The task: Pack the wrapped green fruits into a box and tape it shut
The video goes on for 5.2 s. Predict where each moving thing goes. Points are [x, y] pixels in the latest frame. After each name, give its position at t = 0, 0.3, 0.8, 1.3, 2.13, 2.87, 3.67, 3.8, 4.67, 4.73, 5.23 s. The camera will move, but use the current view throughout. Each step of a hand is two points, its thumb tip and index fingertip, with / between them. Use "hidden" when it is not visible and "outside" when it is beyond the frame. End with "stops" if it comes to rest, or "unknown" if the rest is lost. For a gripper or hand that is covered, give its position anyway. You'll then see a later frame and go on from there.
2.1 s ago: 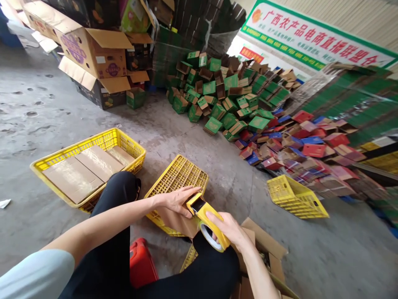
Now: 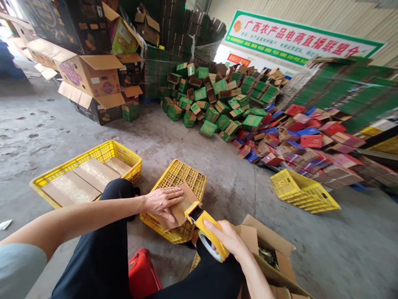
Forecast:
small brown cardboard box: [175, 208] [179, 209] [180, 206] [180, 208] [179, 206] [175, 202] [173, 216] [173, 218] [171, 214] stops
yellow tape dispenser: [208, 232] [208, 232] [213, 240] [210, 242] [217, 253] [200, 232] [180, 210] [177, 207] [183, 210] stops
left hand: [172, 225]/[185, 199] [178, 230]/[192, 202] [176, 230]/[191, 201] [179, 234]/[195, 208] [182, 233]/[195, 211] [170, 181]/[168, 189] [158, 187]/[161, 183] [164, 195]/[167, 188] [167, 209]/[167, 187] [167, 209]/[168, 187] [168, 218]/[174, 195]
right hand: [204, 219]/[210, 233] [204, 220]/[210, 234] [210, 226]/[215, 240] [206, 228]/[211, 241] [216, 239]/[217, 255] [197, 220]/[201, 232] unknown

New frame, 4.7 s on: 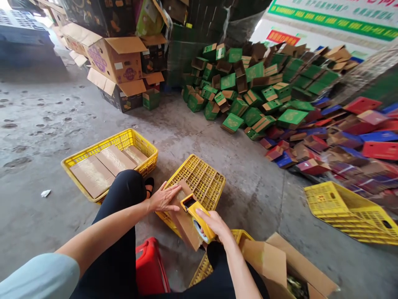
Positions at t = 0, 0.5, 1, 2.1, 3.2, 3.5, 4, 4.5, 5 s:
small brown cardboard box: [184, 218] [186, 216] [186, 216] [185, 214] [187, 215] [187, 214] [187, 214] [187, 197] [188, 196]
yellow tape dispenser: [199, 218] [200, 218] [203, 224] [208, 232] [209, 236] [218, 247] [216, 247] [207, 227] [213, 237]
left hand: [180, 211]/[183, 187] [181, 221]/[190, 196] [179, 219]/[188, 195] [183, 228]/[194, 203] [185, 235]/[198, 209] [185, 233]/[197, 208] [184, 240]/[199, 220] [183, 213]/[195, 196] [186, 219]/[198, 201]
right hand: [198, 209]/[200, 219] [197, 207]/[199, 219] [199, 214]/[202, 227] [206, 223]/[208, 237] [204, 221]/[205, 235] [212, 233]/[214, 249] [212, 235]/[214, 251] [205, 215]/[204, 229] [210, 224]/[210, 239]

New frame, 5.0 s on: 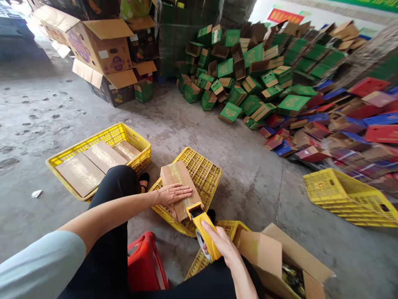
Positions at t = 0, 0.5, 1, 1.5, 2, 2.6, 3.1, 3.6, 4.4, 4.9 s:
small brown cardboard box: [180, 190] [181, 192] [178, 177] [178, 179] [178, 180] [179, 182] hidden hidden [172, 201] [173, 205]
yellow tape dispenser: [205, 231] [203, 234] [192, 217] [196, 230] [200, 239] [195, 228] [207, 240] [218, 260] [202, 220] [204, 230]
left hand: [178, 213]/[191, 194] [182, 230]/[197, 208] [175, 209]/[189, 193] [175, 209]/[189, 200] [177, 212]/[190, 203] [170, 159]/[169, 156] unknown
right hand: [201, 218]/[202, 233] [201, 224]/[202, 236] [191, 207]/[190, 220] [195, 220]/[193, 235] [197, 227]/[195, 236] [193, 215]/[191, 229] [203, 226]/[205, 244] [212, 239]/[218, 264] [199, 205]/[202, 224] [201, 214]/[205, 234]

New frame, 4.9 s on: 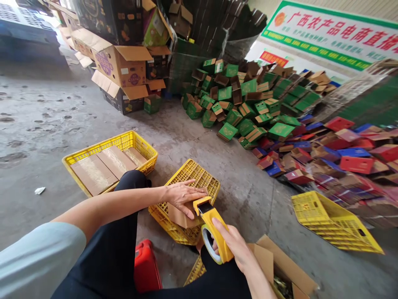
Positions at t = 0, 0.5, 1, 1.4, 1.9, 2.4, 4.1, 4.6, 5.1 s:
small brown cardboard box: [185, 208] [185, 205] [187, 204] [188, 203] [191, 205] [191, 203] [180, 214] stops
yellow tape dispenser: [213, 230] [216, 236] [214, 234] [217, 241] [216, 244] [220, 253] [187, 207] [188, 206] [192, 216]
left hand: [193, 221]/[209, 196] [187, 217]/[204, 196] [189, 229]/[207, 202] [185, 228]/[205, 205] [189, 231]/[208, 210] [189, 231]/[206, 214] [173, 183]/[176, 176] [168, 203]/[179, 185] [173, 210]/[181, 190]
right hand: [212, 216]/[213, 234] [211, 223]/[215, 239] [212, 218]/[213, 235] [216, 228]/[216, 244] [214, 229]/[214, 244] [221, 243]/[218, 258] [182, 195]/[183, 206] [182, 196]/[185, 207] [190, 206]/[191, 219]

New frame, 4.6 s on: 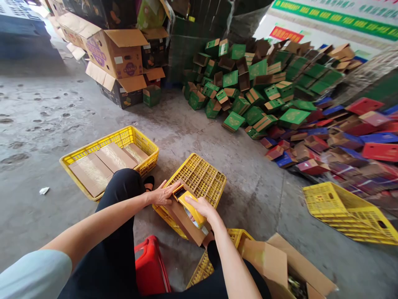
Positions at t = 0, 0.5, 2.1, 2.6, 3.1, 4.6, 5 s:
small brown cardboard box: [185, 216] [186, 214] [184, 212] [185, 212] [186, 212] [188, 212] [184, 203]
yellow tape dispenser: [192, 207] [196, 217] hidden [207, 230] hidden [213, 242] [204, 229]
left hand: [170, 202]/[182, 183] [176, 209]/[184, 188] [181, 227]/[191, 200] [179, 229]/[190, 201] [184, 234]/[196, 207] [189, 235]/[200, 218] [180, 226]/[193, 208]
right hand: [185, 196]/[188, 208] [194, 207]/[196, 220] unknown

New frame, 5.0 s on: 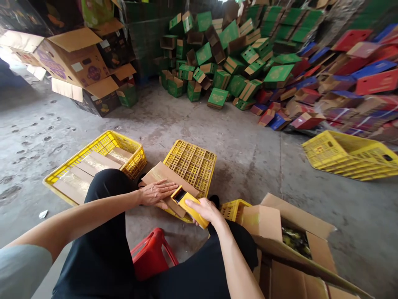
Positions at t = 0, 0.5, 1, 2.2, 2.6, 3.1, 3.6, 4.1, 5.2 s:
small brown cardboard box: [169, 188] [170, 189] [170, 188] [170, 184] [170, 183] [168, 173] [170, 174] [170, 174] hidden
yellow tape dispenser: [190, 206] [197, 212] [198, 213] [202, 217] [204, 219] [196, 206] [199, 210] [204, 216] [201, 209]
left hand: [169, 210]/[180, 191] [171, 215]/[181, 190] [174, 223]/[185, 194] [178, 216]/[188, 194] [182, 221]/[189, 194] [179, 202]/[187, 185] [180, 203]/[189, 188] [180, 205]/[189, 191] unknown
right hand: [187, 200]/[192, 214] [192, 204]/[196, 217] [192, 205]/[197, 218] [198, 210]/[201, 222] [200, 210]/[203, 224] [193, 200]/[194, 211] [197, 205]/[198, 216] [200, 208]/[202, 222] [195, 203]/[201, 213]

